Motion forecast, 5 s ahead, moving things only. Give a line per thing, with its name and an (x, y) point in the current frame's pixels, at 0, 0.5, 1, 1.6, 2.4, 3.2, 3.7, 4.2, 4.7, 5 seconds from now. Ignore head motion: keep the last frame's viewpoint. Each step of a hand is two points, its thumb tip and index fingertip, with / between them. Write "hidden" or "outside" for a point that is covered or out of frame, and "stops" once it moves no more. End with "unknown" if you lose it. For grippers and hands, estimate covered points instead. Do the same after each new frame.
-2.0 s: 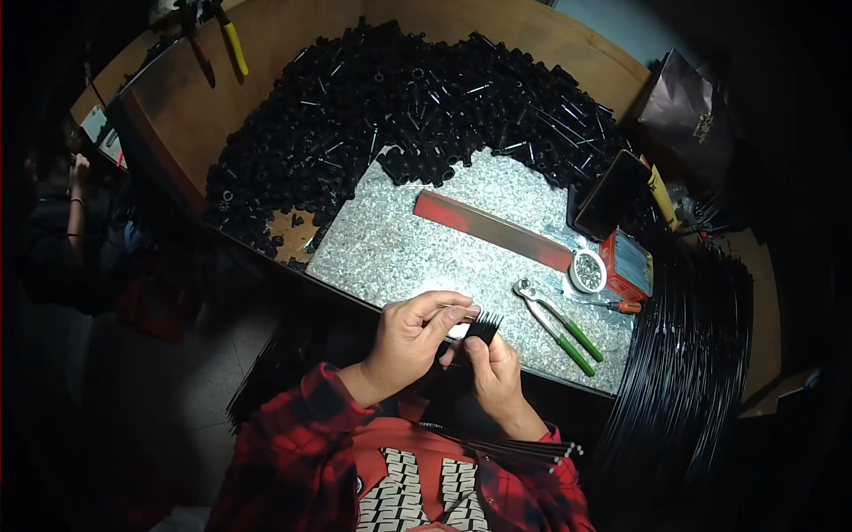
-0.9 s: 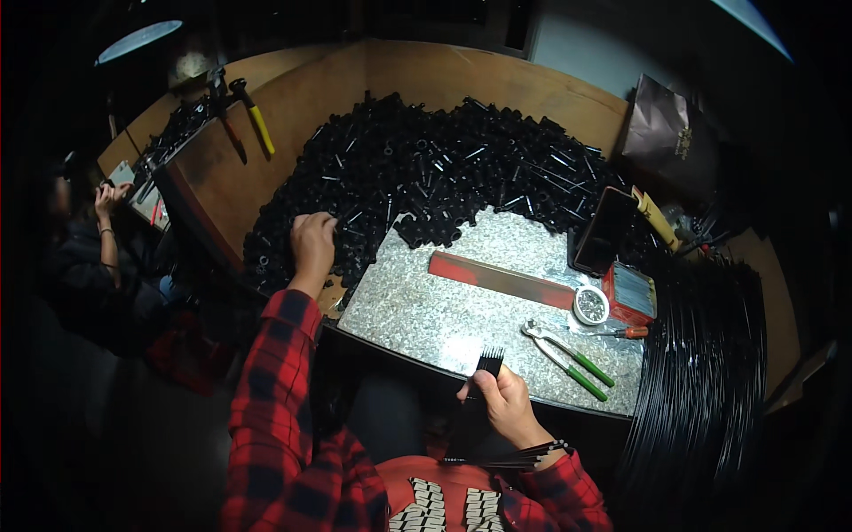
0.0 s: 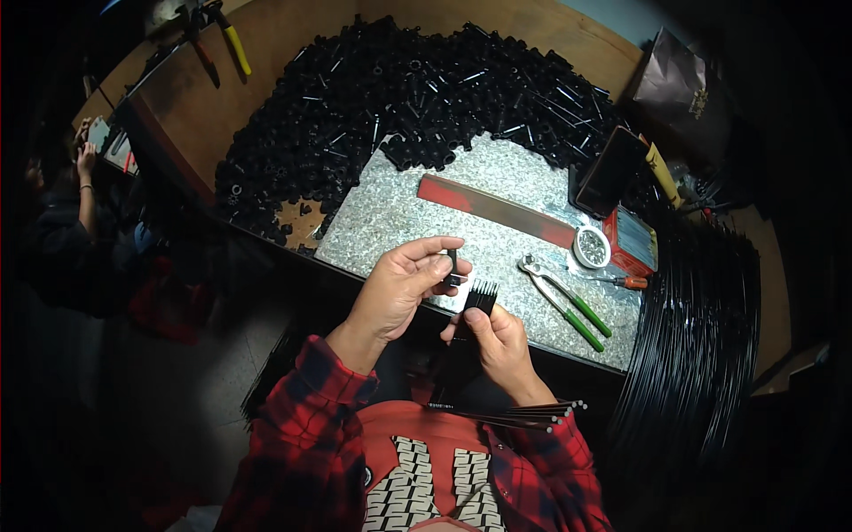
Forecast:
small black plastic notch piece: (453, 266) (456, 265) (461, 267) (462, 268) (463, 274) (482, 272) (478, 271) (484, 275) (485, 281) (473, 283)
left hand: (445, 259)/(457, 240) (449, 262)/(462, 241) (453, 262)/(466, 241) (455, 266)/(468, 247) (450, 278)/(463, 267) (475, 295)/(477, 275) (476, 294)/(484, 275) (482, 301)/(486, 281) (479, 302)/(489, 283) (460, 299)/(474, 288)

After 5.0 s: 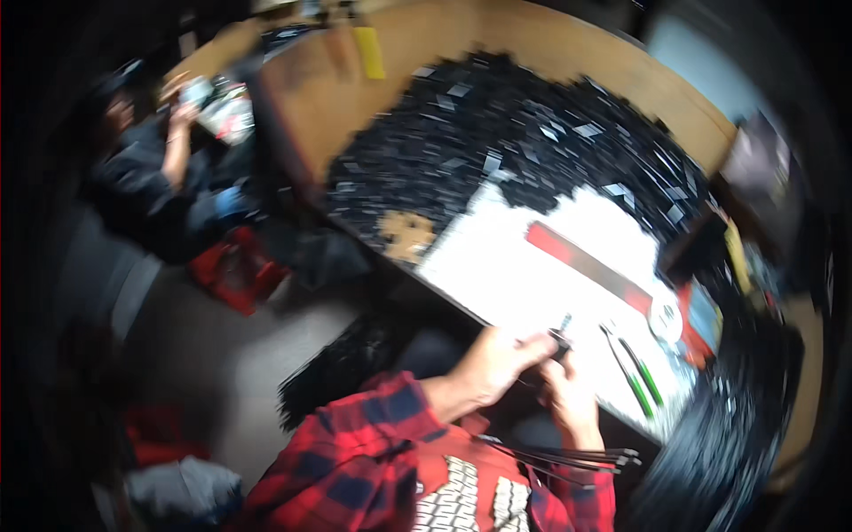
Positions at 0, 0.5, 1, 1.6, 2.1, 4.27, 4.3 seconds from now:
small black plastic notch piece: (563, 331) (543, 322) (547, 323) (556, 323) (559, 330) hidden hidden
left hand: (548, 343)/(562, 336) (531, 329)/(551, 331) (532, 330)/(556, 331) (538, 328)/(560, 332) (542, 339)/(570, 337) (555, 345)/(575, 355) (555, 346)/(575, 358)
right hand: (542, 360)/(544, 370) (535, 357)/(535, 371) (536, 354)/(533, 366) (541, 368)/(546, 378) (580, 217)/(579, 210) (589, 314)/(589, 291) (588, 316)/(587, 290)

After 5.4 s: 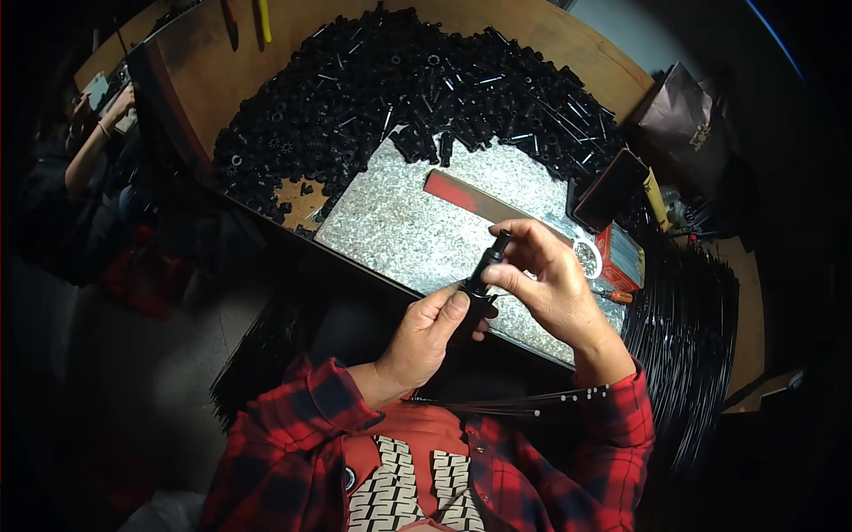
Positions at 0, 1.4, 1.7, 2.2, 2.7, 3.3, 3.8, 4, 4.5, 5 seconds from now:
bundle of black umbrella ribs: (455, 343) (428, 339) (418, 340) (420, 334) (421, 336) (429, 329) (406, 280) (385, 276) (370, 293) (363, 298)
black plastic runner sleeve: (489, 263) (438, 245) (427, 241) (425, 244) (435, 247) (430, 251) (415, 224) (388, 211) (373, 225) (362, 225)
left hand: (463, 293)/(489, 294) (421, 277)/(449, 265) (415, 275)/(441, 260) (422, 282)/(451, 264) (423, 278)/(449, 261) (434, 290)/(458, 264) (390, 279)/(400, 240) (387, 259)/(386, 239) (380, 259)/(372, 238) (362, 260)/(360, 243)
right hand: (486, 279)/(492, 241) (438, 294)/(433, 314) (440, 288)/(426, 306) (438, 287)/(425, 312) (439, 300)/(433, 321) (438, 301)/(442, 319) (409, 281)/(425, 283) (393, 280)/(409, 281) (381, 287)/(404, 286) (377, 286)/(394, 290)

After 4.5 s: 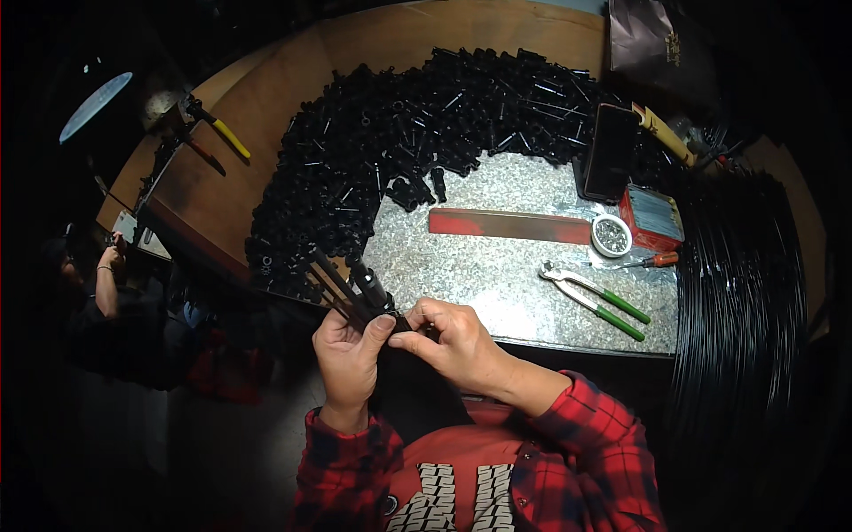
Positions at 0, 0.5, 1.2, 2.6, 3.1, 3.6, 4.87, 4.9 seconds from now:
bundle of black umbrella ribs: (389, 346) (385, 351) (378, 334) (393, 357) (410, 365) (391, 357) (409, 359) (412, 359)
black plastic runner sleeve: (371, 289) (363, 292) (350, 294) (349, 328) (366, 336) (383, 345) (408, 350) (411, 352)
green-handled pincers: (592, 298) (592, 298) (592, 298) (589, 296) (576, 291) (522, 321) (494, 406) (495, 407)
left hand: (387, 315)/(375, 300) (372, 321)/(370, 306) (392, 316)/(364, 290) (391, 334)/(385, 326) (416, 342)/(407, 340) (443, 377)/(413, 334) (447, 398)/(449, 354) (448, 399)/(449, 355)
right hand: (397, 338)/(420, 331) (393, 338)/(414, 336) (383, 326)/(405, 325) (563, 311)/(579, 300) (573, 313)/(592, 310) (542, 316)/(556, 298) (512, 416)/(517, 423) (511, 420)/(517, 426)

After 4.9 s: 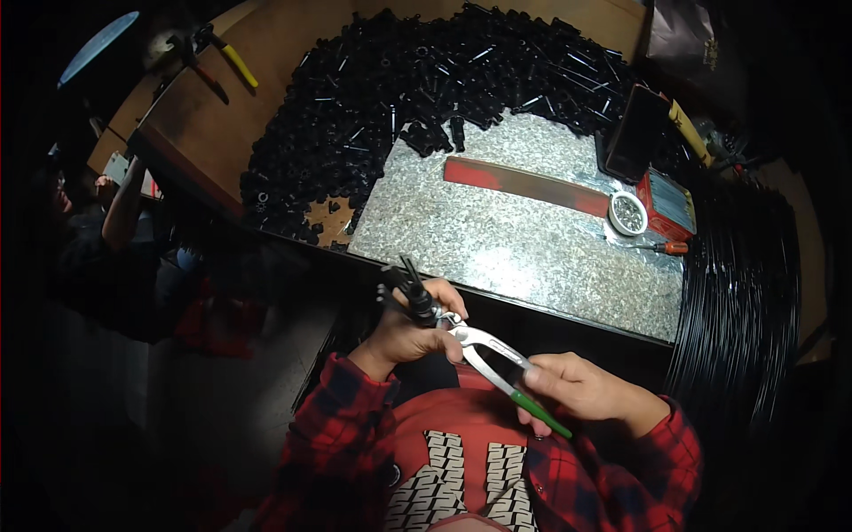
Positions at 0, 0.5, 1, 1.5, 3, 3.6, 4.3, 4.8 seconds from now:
bundle of black umbrella ribs: (421, 311) (431, 301) (420, 287) (421, 289) (440, 305) (442, 327) (397, 300) (409, 301)
black plastic runner sleeve: (421, 303) (435, 286) (424, 277) (425, 280) (445, 300) (426, 297) (403, 294) (415, 293)
green-handled pincers: (509, 372) (502, 360) (499, 332) (504, 331) (529, 293) (496, 320) (583, 279) (549, 295)
left hand: (459, 359)/(459, 311) (470, 355)/(466, 306) (459, 344)/(459, 282) (468, 345)/(451, 274) (486, 313)/(463, 310) (487, 332)/(481, 329) (452, 301)/(428, 309) (469, 345)/(439, 291)
right hand: (519, 388)/(522, 395) (534, 372)/(536, 371) (529, 368)/(520, 340) (522, 363)/(530, 347) (515, 331)/(521, 318) (496, 335)/(501, 326) (561, 319)/(594, 318) (567, 295)/(583, 289)

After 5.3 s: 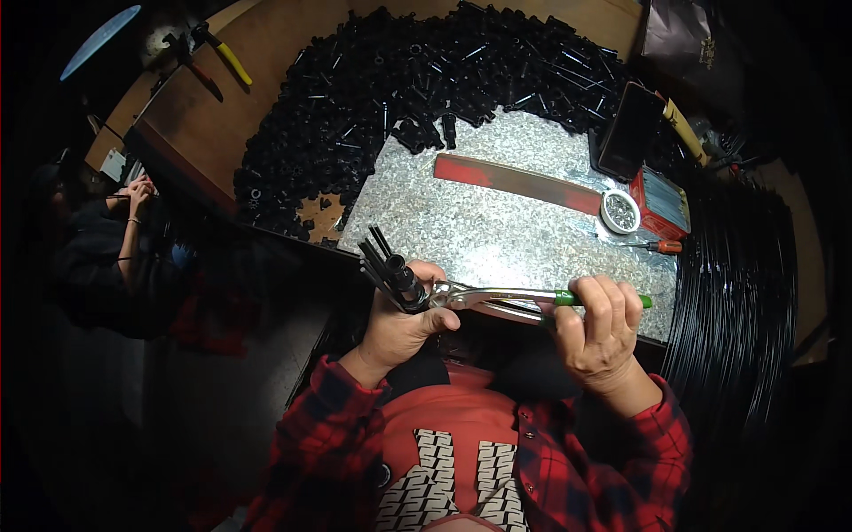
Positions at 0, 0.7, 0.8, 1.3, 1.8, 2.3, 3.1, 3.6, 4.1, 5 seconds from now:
bundle of black umbrella ribs: (401, 286) (417, 347) (413, 318) (438, 306) (442, 302) (453, 310) (410, 296) (417, 325) (418, 321) (411, 311)
black plastic runner sleeve: (405, 279) (433, 339) (424, 317) (449, 304) (457, 299) (466, 307) (417, 292) (427, 325) (428, 323) (420, 312)
green-handled pincers: (526, 305) (514, 391) (508, 365) (517, 362) (523, 362) (527, 333) (558, 272) (603, 190) (593, 188) (599, 175)
left hand: (458, 323)/(440, 284) (446, 390)/(471, 335) (448, 374)/(470, 320) (460, 358)/(478, 315) (458, 364)/(480, 316) (483, 363)/(489, 308) (474, 334)/(461, 274) (466, 372)/(459, 297) (469, 367)/(460, 296) (466, 351)/(450, 283)
right hand: (553, 303)/(568, 305) (530, 439)/(526, 409) (528, 409)/(533, 361) (533, 403)/(540, 378) (551, 382)/(544, 395) (562, 354)/(538, 309) (588, 293)/(590, 284) (619, 210)/(626, 208) (613, 209)/(616, 205) (598, 203)/(600, 204)

